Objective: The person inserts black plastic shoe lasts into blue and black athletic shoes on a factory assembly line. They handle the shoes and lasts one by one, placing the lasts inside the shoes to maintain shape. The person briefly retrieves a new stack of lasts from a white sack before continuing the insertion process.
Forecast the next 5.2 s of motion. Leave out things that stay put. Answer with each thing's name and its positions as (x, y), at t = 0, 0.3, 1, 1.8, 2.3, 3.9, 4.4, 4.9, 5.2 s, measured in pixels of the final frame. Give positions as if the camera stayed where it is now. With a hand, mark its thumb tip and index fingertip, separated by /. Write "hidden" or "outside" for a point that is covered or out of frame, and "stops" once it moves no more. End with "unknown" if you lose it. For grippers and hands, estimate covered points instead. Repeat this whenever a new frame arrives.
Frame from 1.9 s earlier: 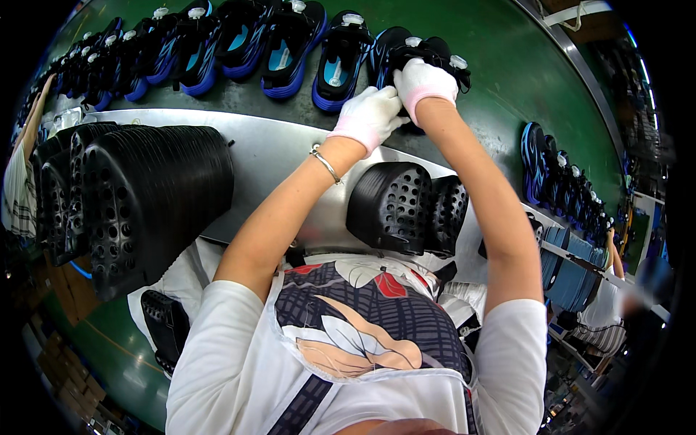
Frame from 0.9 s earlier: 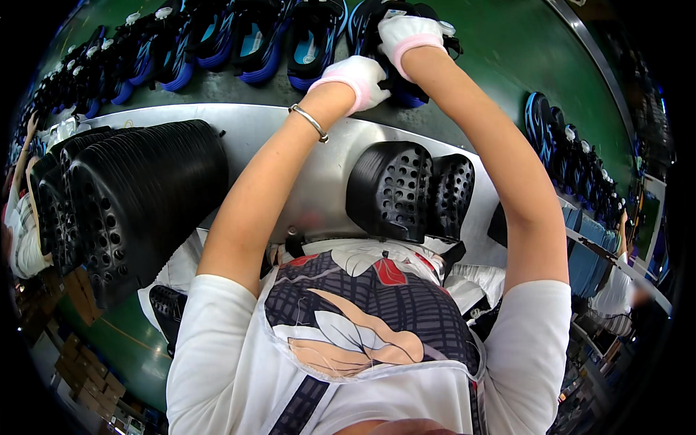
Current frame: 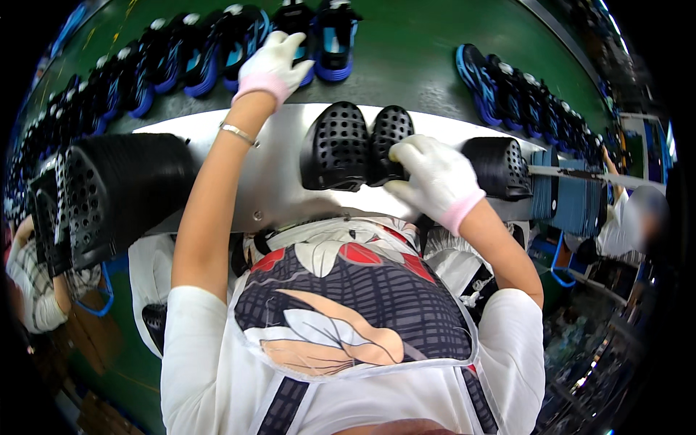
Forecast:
black and blue athletic shoe: (294, 33) (233, 51) stops
black and blue athletic shoe: (336, 39) (336, 39) (336, 39) (325, 30) (326, 37) (297, 40) (293, 41) (276, 36) (276, 36)
black perforated plastic shoe last: (391, 139) (389, 140) (333, 63) (343, 52) hidden hidden hidden hidden hidden
black perforated plastic shoe last: (341, 141) (341, 141) (341, 141) (341, 141) (341, 141) (341, 141) (344, 147) (338, 100) (326, 83)
left hand: (309, 61)/(300, 38) (332, 63)/(327, 61) (320, 45)/(330, 46) (349, 78)/(343, 73) (346, 85)/(337, 85) (316, 72)/(305, 62) (300, 71)/(292, 56) (307, 44)/(352, 63) (294, 38)/(321, 41)
right hand: (396, 184)/(400, 157) (404, 177)/(413, 150) (348, 90)/(376, 85) (339, 39)/(361, 39) (329, 43)/(336, 42) (363, 107)/(373, 88) (353, 190)/(357, 164) (371, 154)/(377, 115) (345, 122)/(355, 81)

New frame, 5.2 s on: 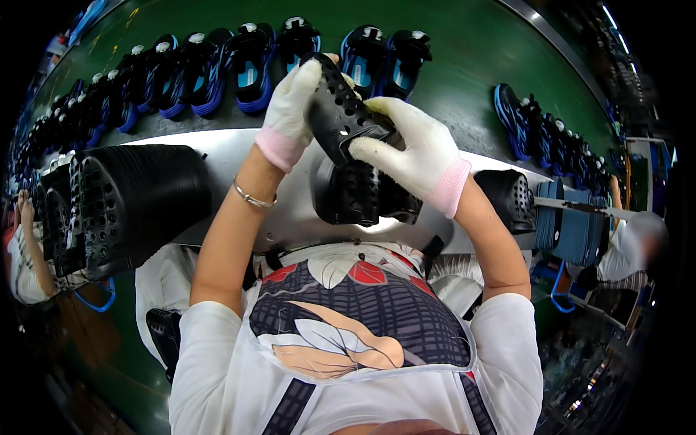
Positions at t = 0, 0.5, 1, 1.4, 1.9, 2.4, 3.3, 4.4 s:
black and blue athletic shoe: (362, 60) (354, 52) (348, 46) (346, 44) (337, 54) (333, 70) (323, 74) (296, 52)
black and blue athletic shoe: (406, 62) (406, 62) (406, 62) (406, 62) (406, 62) (377, 57) (367, 64) (375, 65)
black perforated plastic shoe last: (343, 111) (365, 83) hidden hidden hidden hidden hidden hidden
black perforated plastic shoe last: (405, 175) (405, 175) (405, 175) (405, 175) (405, 175) (405, 175) (405, 175) (421, 147)
left hand: (311, 59)/(337, 61) (355, 109)/(352, 92) (365, 104)/(358, 95) (364, 104)/(351, 98) (361, 106)/(348, 95) (326, 66)/(313, 55) (326, 20)/(321, 28) (342, 58)/(349, 59)
right hand: (358, 147)/(370, 105) (391, 98)/(407, 96) (366, 86)/(362, 78) (345, 68)/(342, 59) (345, 63)/(357, 65) (365, 78)/(377, 83) (397, 31)/(404, 47) (407, 212)/(430, 172)

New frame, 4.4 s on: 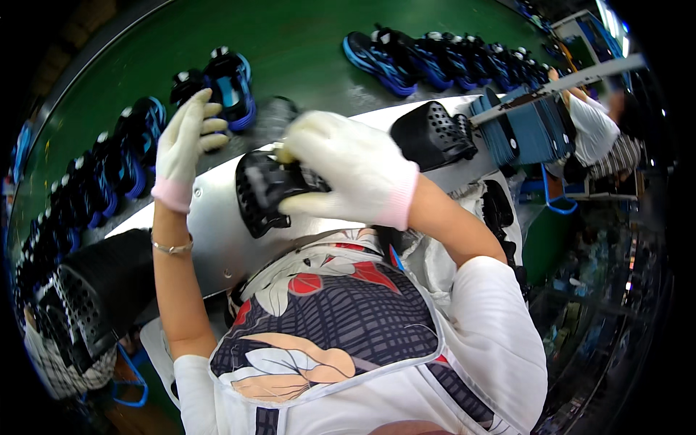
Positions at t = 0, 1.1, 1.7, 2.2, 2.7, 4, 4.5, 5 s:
black and blue athletic shoe: (231, 87) (207, 84) (212, 85) (201, 86) (205, 106) (179, 114) (147, 133) (147, 133)
black and blue athletic shoe: (377, 63) (377, 63) (377, 63) (377, 63) (377, 63) (243, 92) (231, 90) (231, 90)
black and blue athletic shoe: (413, 59) (413, 59) (413, 59) (413, 59) (389, 54) (266, 70) (248, 74) (248, 74)
black perforated plastic shoe last: (276, 136) (237, 102) hidden hidden hidden hidden hidden hidden
black perforated plastic shoe last: (259, 194) (259, 194) (259, 194) (259, 194) (259, 194) (259, 194) (241, 195) (204, 182)
left hand: (194, 100)/(212, 94) (229, 124)/(221, 115) (251, 119)/(246, 120) (241, 124)/(234, 116) (217, 129)/(211, 128) (214, 139)/(205, 135) (192, 149)/(183, 137) (174, 143)/(198, 125)
right hand: (294, 202)/(292, 155) (238, 98)/(273, 93) (221, 93)/(229, 86) (206, 98)/(215, 92) (383, 35)/(387, 35) (259, 83)/(273, 72) (272, 231)/(260, 203) (232, 210)/(222, 161)

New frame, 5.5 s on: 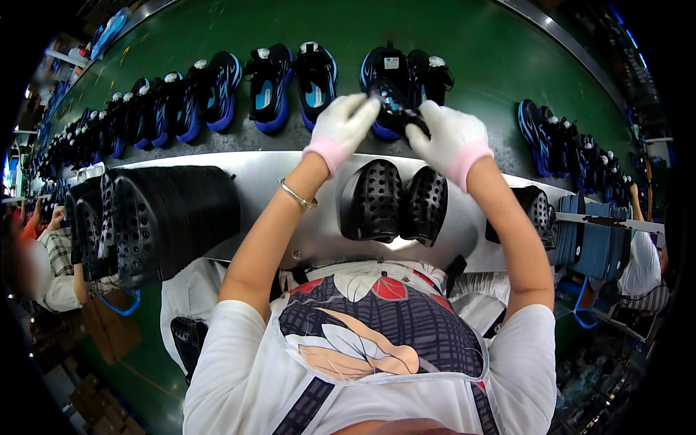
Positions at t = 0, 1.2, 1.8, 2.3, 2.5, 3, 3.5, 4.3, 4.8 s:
black and blue athletic shoe: (385, 82) (370, 80) (363, 80) stops
black and blue athletic shoe: (428, 80) (428, 80) (428, 80) (428, 80) (428, 80) (428, 80) (402, 78) (393, 79) (389, 81)
black perforated plastic shoe last: (427, 202) (427, 202) (431, 201) (448, 212) (446, 176) (416, 122) (422, 106) hidden hidden
left hand: (376, 103)/(370, 102) (390, 139)/(386, 126) (380, 123)/(370, 100) (407, 133)/(398, 111) (425, 99)/(445, 130) (407, 100)/(408, 104) (411, 136)/(404, 122) (408, 127)/(396, 130) (403, 129)/(393, 129)
right hand: (413, 127)/(429, 127) (392, 99)/(387, 92) (433, 217)/(443, 197) (444, 240)/(455, 219) (453, 217)/(471, 192) (424, 153)/(441, 139) (435, 109)/(449, 117) (394, 99)/(401, 98) (409, 100)/(407, 97)

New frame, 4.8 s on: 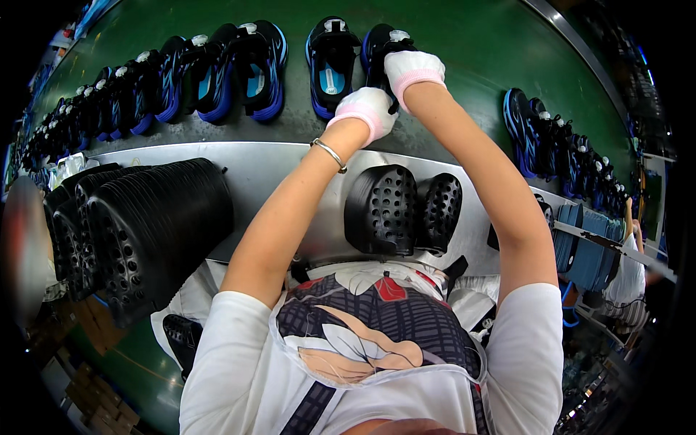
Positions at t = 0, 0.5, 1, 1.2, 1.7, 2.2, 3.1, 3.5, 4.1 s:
black and blue athletic shoe: (383, 60) (377, 65) (376, 65) (368, 67) (358, 55) (354, 61) stops
black and blue athletic shoe: (519, 130) (519, 130) (513, 130) (484, 105) (397, 74) (397, 74) (397, 74) (397, 74) (369, 57)
black and blue athletic shoe: (542, 139) (542, 139) (538, 133) (517, 113) (446, 96) stops
black perforated plastic shoe last: (390, 207) (390, 207) (390, 207) (390, 207) (390, 207) (398, 199) (395, 157) (414, 102) hidden
left hand: (395, 115)/(383, 112) (386, 108)/(370, 101) (383, 108)/(367, 104) (378, 107)/(361, 103) (374, 92)/(360, 82) (358, 103)/(351, 85) (376, 85)/(389, 94) (396, 118)/(387, 103) (370, 121)/(366, 110)
right hand: (405, 83)/(402, 79) (419, 71)/(425, 74) (533, 137)/(541, 129) (508, 102)/(513, 95) (419, 162)/(425, 146) (390, 233)/(400, 215) (399, 198)/(413, 153) (428, 122)/(447, 120) (349, 83)/(347, 78)

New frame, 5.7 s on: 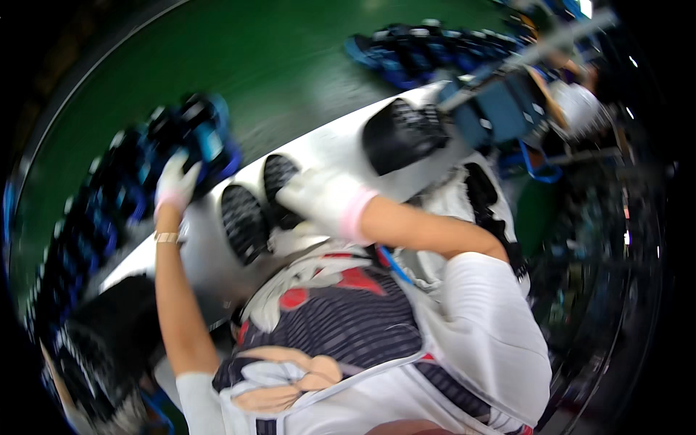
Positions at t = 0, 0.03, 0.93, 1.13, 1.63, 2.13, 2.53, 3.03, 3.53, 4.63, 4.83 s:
black and blue athletic shoe: (169, 136) (168, 136) hidden hidden (155, 153) stops
black and blue athletic shoe: (211, 134) (211, 134) (211, 134) (211, 134) (190, 123) (190, 121) (186, 123) (184, 130) (186, 128) (195, 140) (193, 142)
black perforated plastic shoe last: (283, 185) (282, 183) (192, 143) (181, 144) (215, 131) (190, 134) hidden hidden hidden hidden hidden
left hand: (199, 162)/(186, 153) (195, 165)/(183, 157) (177, 147)/(194, 125) (175, 148)/(183, 139) (214, 162)/(202, 153) (228, 156)/(220, 154) (227, 156)/(218, 148) (225, 159)/(217, 158) (217, 154)/(204, 148) (182, 150)/(174, 125) (178, 156)/(172, 131)
right hand: (296, 224)/(294, 199) (298, 227)/(296, 203) (225, 186)/(230, 152) (210, 172)/(231, 152) (233, 139)/(265, 132) (189, 125)/(224, 109) (191, 138)/(203, 130) (196, 132)/(193, 128) (201, 134)/(219, 127) (341, 172)/(342, 167) (340, 173)/(340, 169)

